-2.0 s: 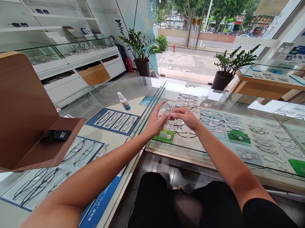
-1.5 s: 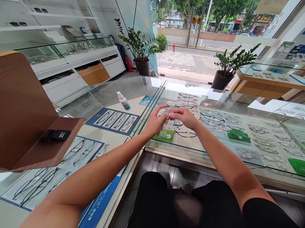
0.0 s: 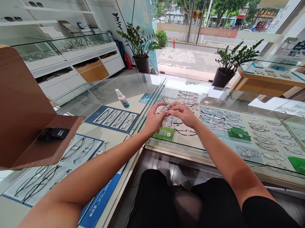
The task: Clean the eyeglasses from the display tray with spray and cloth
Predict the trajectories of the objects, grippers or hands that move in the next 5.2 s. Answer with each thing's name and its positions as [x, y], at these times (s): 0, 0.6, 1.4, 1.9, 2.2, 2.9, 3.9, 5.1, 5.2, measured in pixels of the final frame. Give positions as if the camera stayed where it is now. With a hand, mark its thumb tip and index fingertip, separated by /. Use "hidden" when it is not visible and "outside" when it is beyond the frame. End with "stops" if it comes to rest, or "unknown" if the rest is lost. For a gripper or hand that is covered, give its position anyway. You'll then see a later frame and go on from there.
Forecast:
thin metal-frame eyeglasses: [167, 110] [167, 109] [167, 112] [171, 110] [171, 109] [176, 107] [167, 111] [184, 94] [184, 93]
beige cleaning cloth: [161, 111] [161, 112] [163, 115] [164, 113] [168, 118] [168, 113] [157, 108] stops
left hand: [167, 112]/[167, 106] [167, 113]/[166, 109] [169, 115]/[167, 112] [168, 111]/[168, 110] [170, 111]/[174, 111] [171, 109]/[171, 107] [166, 103]/[159, 102] [161, 103]/[159, 106] [161, 106]/[160, 108]
right hand: [168, 112]/[167, 117] [169, 113]/[167, 117] [168, 114]/[170, 120] [174, 103]/[171, 109] [172, 104]/[169, 109] [177, 101]/[174, 105] [167, 113]/[168, 117] [181, 97]/[177, 99] [182, 96]/[178, 98]

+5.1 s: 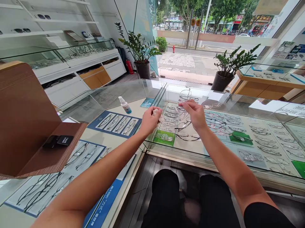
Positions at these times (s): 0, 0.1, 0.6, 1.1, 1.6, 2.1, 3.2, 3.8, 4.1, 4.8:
thin metal-frame eyeglasses: [185, 100] [185, 100] [172, 111] [173, 114] [171, 114] [174, 114] [165, 112] [177, 101] [175, 97] [170, 42]
beige cleaning cloth: [158, 115] [158, 116] hidden hidden hidden hidden [148, 126] stops
left hand: [163, 109]/[161, 112] [163, 112]/[162, 113] [171, 113]/[170, 115] [171, 116]/[170, 115] [169, 116]/[168, 118] [171, 117]/[171, 118] [162, 102]/[157, 107] [161, 104]/[158, 94] [155, 95]/[153, 94] [113, 51]/[109, 32]
right hand: [182, 103]/[178, 105] [183, 103]/[179, 104] [173, 115]/[167, 117] [174, 116]/[170, 119] [175, 115]/[171, 117] [175, 115]/[172, 117] [174, 119]/[169, 117] [195, 101]/[193, 101] [195, 99]/[192, 99] [227, 43]/[219, 45]

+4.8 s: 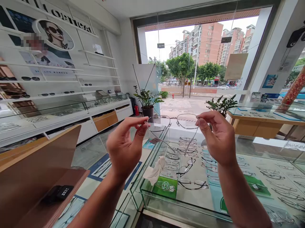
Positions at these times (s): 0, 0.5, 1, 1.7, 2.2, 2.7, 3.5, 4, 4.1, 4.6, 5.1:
thin metal-frame eyeglasses: [173, 122] [175, 120] [176, 120] [173, 119] [168, 119] [167, 120] [165, 121] [171, 125] [171, 128] [169, 133] [172, 123]
left hand: [147, 127]/[148, 121] [151, 123]/[149, 118] [153, 124]/[152, 120] [151, 123]/[153, 118] [162, 126]/[149, 113] [162, 125]/[148, 114] [161, 126]/[145, 115] [166, 130]/[153, 118] [169, 133]/[157, 119] [173, 140]/[162, 122] [168, 130]/[164, 128]
right hand: [199, 121]/[197, 120] [199, 120]/[198, 120] [198, 119]/[196, 119] [196, 118]/[192, 118] [191, 121]/[187, 121] [188, 122]/[185, 123] [186, 121]/[184, 122] [185, 125]/[181, 119] [180, 129]/[178, 124] [174, 136]/[176, 138] [176, 129]/[177, 132]

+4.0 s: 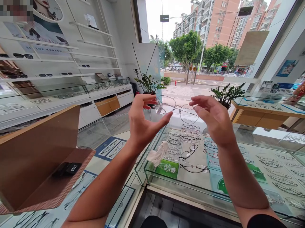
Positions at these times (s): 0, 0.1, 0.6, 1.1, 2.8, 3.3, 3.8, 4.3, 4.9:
thin metal-frame eyeglasses: [177, 109] [178, 112] [176, 117] [179, 107] hidden hidden hidden hidden hidden
black-frame eyeglasses: [194, 168] [194, 168] [194, 168] [194, 168] [194, 168] [194, 168] [194, 168] [199, 169] [193, 159]
dark-frame eyeglasses: [189, 153] [189, 153] [189, 153] [189, 153] [194, 153] [194, 152] [197, 149] stops
left hand: [171, 114]/[157, 99] [174, 117]/[162, 101] [179, 125]/[168, 104] [174, 114]/[169, 111] [194, 151]/[190, 148] [191, 153]/[190, 154] [190, 152]/[189, 152] [196, 165]/[194, 164] [193, 155]/[192, 152]
right hand: [194, 109]/[190, 102] [189, 114]/[186, 107] [181, 120]/[182, 123] [183, 114]/[184, 116] [190, 113]/[209, 122] [191, 115]/[211, 123] [189, 115]/[196, 131] [187, 116]/[195, 132] [185, 116]/[192, 129]

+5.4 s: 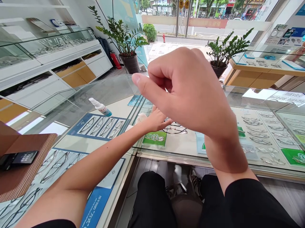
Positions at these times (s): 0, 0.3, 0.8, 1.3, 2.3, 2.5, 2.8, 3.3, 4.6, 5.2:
left hand: [173, 113]/[171, 113] [174, 117]/[174, 115] [175, 118]/[173, 114] [164, 94]/[169, 94] [154, 121]/[154, 119] [153, 119]/[155, 119] [154, 120]/[154, 120] [152, 119]/[151, 121] [150, 117]/[149, 118] [151, 119]/[151, 120]
right hand: [137, 77]/[171, 91] [138, 77]/[160, 100] [137, 81]/[157, 102] [141, 77]/[170, 100] [155, 115]/[161, 121] [154, 116]/[160, 121] [153, 117]/[160, 122] [156, 115]/[163, 121] [156, 120]/[166, 127] [152, 128]/[158, 123]

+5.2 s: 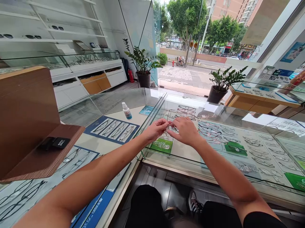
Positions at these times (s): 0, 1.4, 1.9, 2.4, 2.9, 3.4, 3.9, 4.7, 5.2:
thin metal-frame eyeglasses: [170, 124] [178, 114] [169, 123] [168, 126] [171, 121] stops
beige cleaning cloth: hidden [157, 130] [157, 130] [157, 130] [157, 130] [157, 130] [157, 130] [157, 130] [159, 119]
small spray bottle: [127, 111] [146, 110] [158, 125] [161, 127] [163, 131] [147, 114] [135, 112] stops
left hand: [169, 123]/[167, 125] [151, 108]/[149, 110] [156, 111]/[159, 127] [161, 115]/[162, 130] [166, 120]/[165, 134] [154, 111]/[152, 114] [139, 109]/[138, 110] [161, 121]/[159, 115] [160, 122]/[163, 116]
right hand: [167, 132]/[172, 128] [174, 118]/[173, 120] [168, 125]/[168, 130] [166, 128]/[165, 134] [174, 118]/[171, 123] [176, 116]/[172, 120] [176, 117]/[172, 121] stops

